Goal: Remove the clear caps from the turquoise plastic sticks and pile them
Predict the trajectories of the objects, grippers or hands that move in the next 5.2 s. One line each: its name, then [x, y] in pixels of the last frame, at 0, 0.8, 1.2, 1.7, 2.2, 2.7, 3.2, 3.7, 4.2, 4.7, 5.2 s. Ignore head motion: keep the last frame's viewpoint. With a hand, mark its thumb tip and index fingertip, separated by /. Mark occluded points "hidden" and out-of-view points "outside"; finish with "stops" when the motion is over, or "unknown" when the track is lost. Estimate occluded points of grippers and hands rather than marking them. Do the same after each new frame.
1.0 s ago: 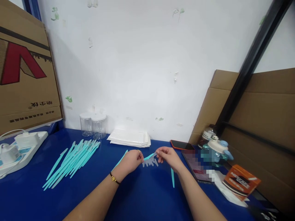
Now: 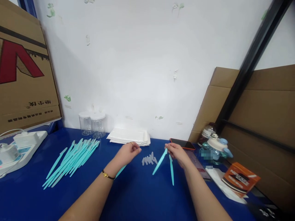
turquoise plastic stick: [160, 161] [161, 171] stops
turquoise plastic stick: hidden [130, 156] [135, 159] [141, 160] [155, 163] [157, 170] stops
turquoise plastic stick: hidden hidden hidden hidden hidden hidden [130, 149] [139, 157] [141, 157] [155, 163] [160, 171]
turquoise plastic stick: hidden hidden hidden hidden hidden hidden hidden hidden hidden [121, 160] [128, 158]
clear plastic cap: hidden [154, 159] [156, 150] [151, 152] [159, 147] hidden hidden hidden hidden hidden hidden
clear plastic cap: hidden hidden hidden hidden hidden hidden [151, 149] [149, 149] [147, 151] [160, 151] hidden
left hand: [141, 150]/[139, 151] [128, 160]/[127, 159] [131, 160]/[131, 161] [141, 161]/[141, 163] [132, 148]/[131, 149] [125, 156]/[124, 155] [130, 152]/[128, 152] [141, 159]/[139, 159] [143, 158]/[141, 159] [124, 150]/[123, 150] [126, 157]/[125, 158]
right hand: [165, 145]/[165, 150] [157, 160]/[157, 161] [156, 151]/[156, 149] [152, 151]/[154, 150] [160, 150]/[159, 146] [157, 152]/[157, 154] [153, 150]/[153, 150] [150, 147]/[151, 147] [147, 152]/[148, 152] [160, 149]/[159, 147] [151, 155]/[152, 156]

